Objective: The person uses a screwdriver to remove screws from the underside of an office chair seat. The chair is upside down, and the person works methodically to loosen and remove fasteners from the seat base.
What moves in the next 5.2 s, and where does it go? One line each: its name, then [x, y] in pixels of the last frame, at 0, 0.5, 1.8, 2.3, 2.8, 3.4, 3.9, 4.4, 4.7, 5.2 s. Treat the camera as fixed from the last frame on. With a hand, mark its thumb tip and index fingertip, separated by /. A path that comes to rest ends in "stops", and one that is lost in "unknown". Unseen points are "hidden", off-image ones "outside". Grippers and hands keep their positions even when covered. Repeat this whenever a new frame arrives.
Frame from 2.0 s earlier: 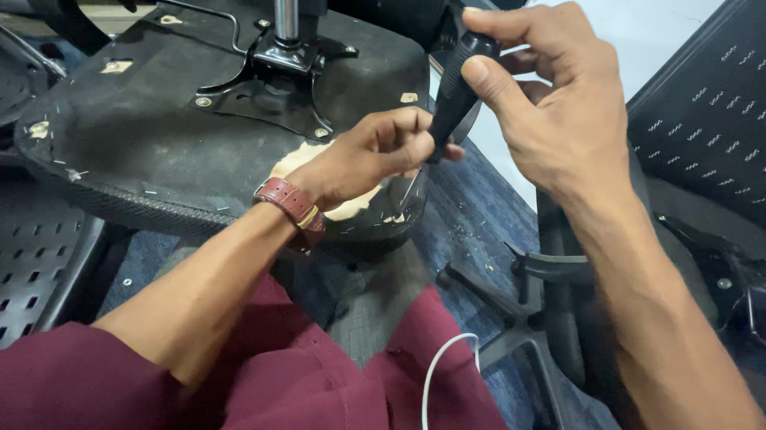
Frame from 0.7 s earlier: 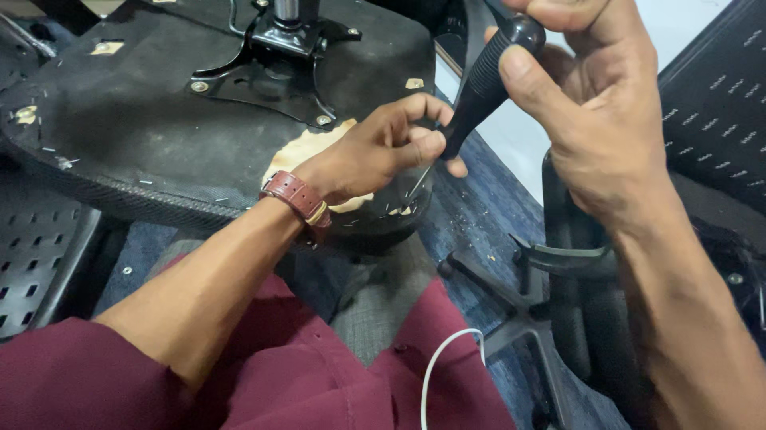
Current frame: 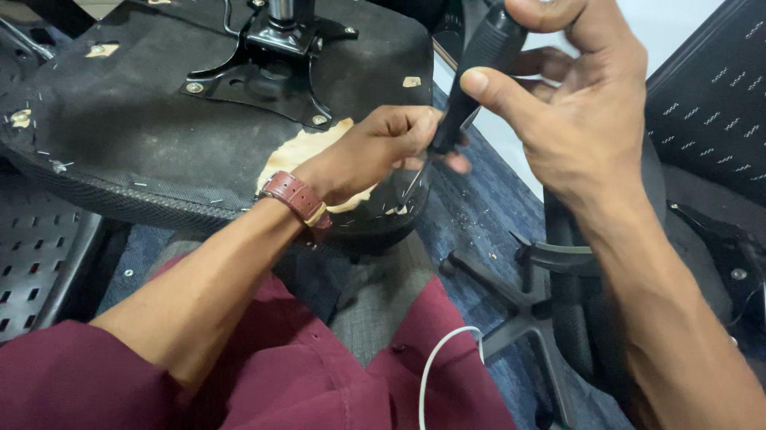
left hand: [441, 129]/[461, 143] [446, 118]/[456, 122] [442, 122]/[462, 120] [438, 121]/[454, 118] [436, 127]/[455, 120] [430, 126]/[454, 133] [433, 119]/[464, 162] [456, 178]/[450, 181] [452, 216]/[410, 182] [461, 163]/[476, 145]
right hand: [470, 81]/[517, 18] [477, 77]/[482, 7] [474, 80]/[514, 22] [479, 66]/[512, 20] [480, 73]/[495, 8] [479, 83]/[500, 18] [483, 75]/[499, 14] [463, 82]/[494, 12] [470, 86]/outside [459, 78]/[486, 10]

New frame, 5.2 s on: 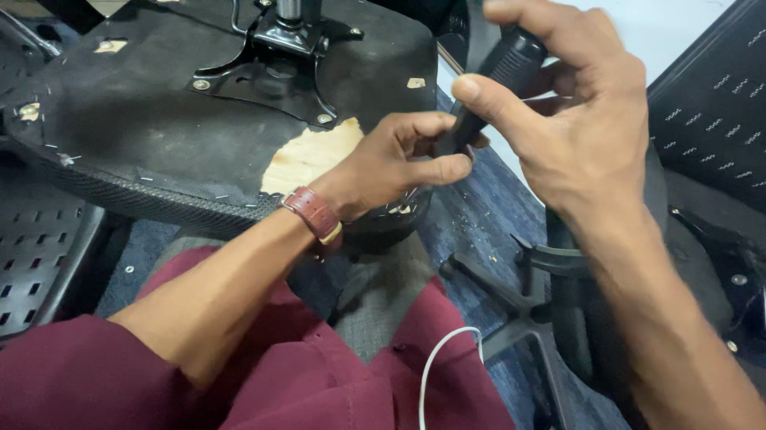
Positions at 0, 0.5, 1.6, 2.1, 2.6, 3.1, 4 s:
left hand: [467, 167]/[482, 149] [454, 136]/[473, 152] [453, 146]/[467, 129] [436, 128]/[460, 126] [442, 138]/[456, 132] [436, 142]/[460, 132] [437, 136]/[463, 130]
right hand: [469, 84]/[497, 18] [473, 75]/[503, 20] [484, 87]/[516, 32] [469, 101]/[509, 28] [478, 92]/[533, 38] [490, 90]/[540, 27] [481, 93]/[512, 6]

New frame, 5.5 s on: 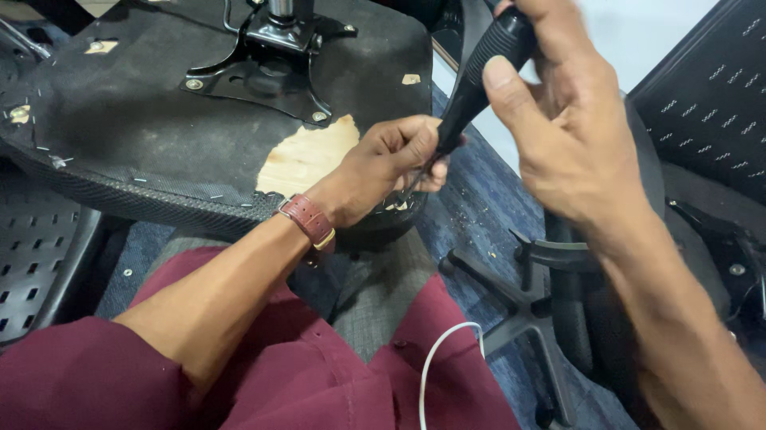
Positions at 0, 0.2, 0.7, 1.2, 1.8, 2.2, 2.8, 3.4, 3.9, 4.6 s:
black-handled screwdriver: [466, 104] [466, 108] [466, 111] [462, 115] [465, 107] [468, 110] [483, 115] [462, 106] [467, 111] [464, 106]
left hand: [436, 126]/[466, 142] [429, 123]/[462, 157] [431, 154]/[447, 158] [427, 172]/[439, 170] [429, 168]/[440, 174] [429, 180]/[441, 175] [429, 185]/[444, 182] [426, 179]/[436, 187] stops
right hand: [475, 68]/[489, 2] [480, 87]/[501, 16] [467, 84]/[497, 13] [463, 90]/[510, 16] [496, 78]/[510, 2] [497, 61]/outside [493, 85]/[531, 14] [476, 75]/[526, 5] [477, 68]/[514, 7] [480, 94]/[520, 11]

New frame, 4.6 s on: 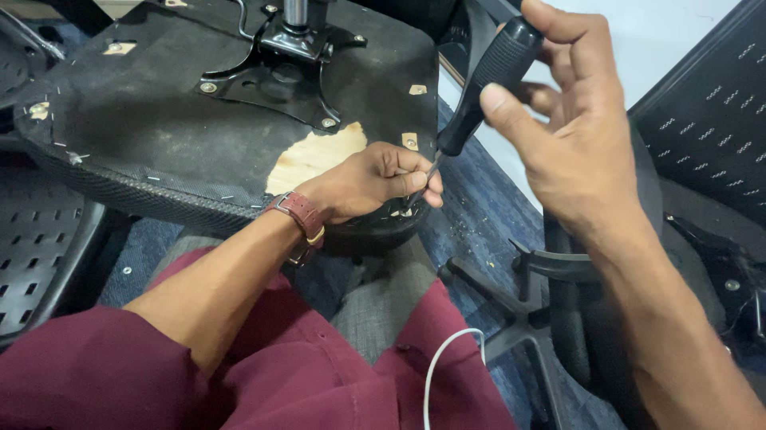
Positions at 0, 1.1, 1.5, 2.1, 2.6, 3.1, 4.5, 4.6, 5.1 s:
right hand: [486, 102]/[526, 25] [499, 86]/[509, 26] [495, 85]/[514, 10] [484, 68]/outside [469, 104]/[528, 10] [490, 80]/outside [494, 75]/[531, 14] [495, 73]/[527, 17] [488, 59]/[518, 5]

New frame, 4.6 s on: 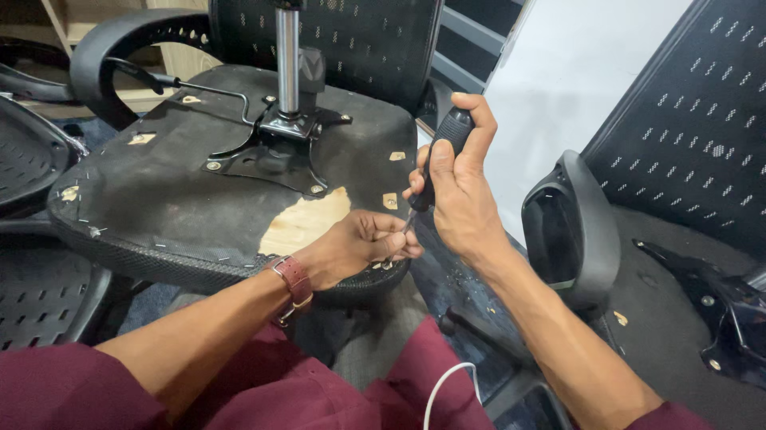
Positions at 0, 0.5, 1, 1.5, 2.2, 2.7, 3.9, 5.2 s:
black-handled screwdriver: [429, 177] [429, 176] [420, 130] [410, 134] [403, 133] [405, 135] [414, 141] [415, 141]
left hand: [405, 237]/[415, 244] [409, 241]/[419, 251] [399, 201]/[411, 205] [389, 204]/[396, 205] [390, 207]/[397, 216] [391, 207]/[401, 209] [397, 214]/[401, 211] [390, 214]/[399, 214]
right hand: [438, 142]/[456, 102] [431, 133]/[449, 94] [435, 81]/[442, 40] [421, 97]/[422, 45] [415, 94]/[403, 43] [414, 94]/[402, 49] [404, 105]/[422, 55] [419, 94]/[410, 53]

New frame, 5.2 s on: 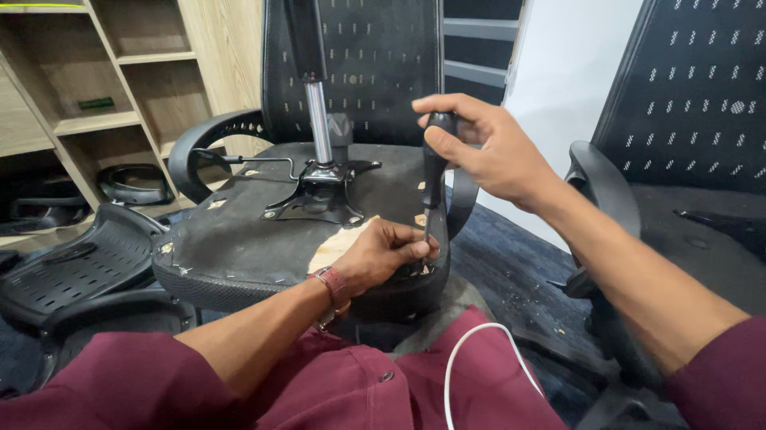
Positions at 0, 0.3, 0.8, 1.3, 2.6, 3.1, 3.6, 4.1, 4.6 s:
right hand: [424, 136]/[413, 109] [424, 148]/[420, 107] [425, 136]/[424, 104] [426, 148]/[424, 108] [426, 149]/[431, 113] [407, 143]/[401, 93] [418, 145]/[395, 98] [415, 151]/[407, 88] [417, 152]/[415, 109]

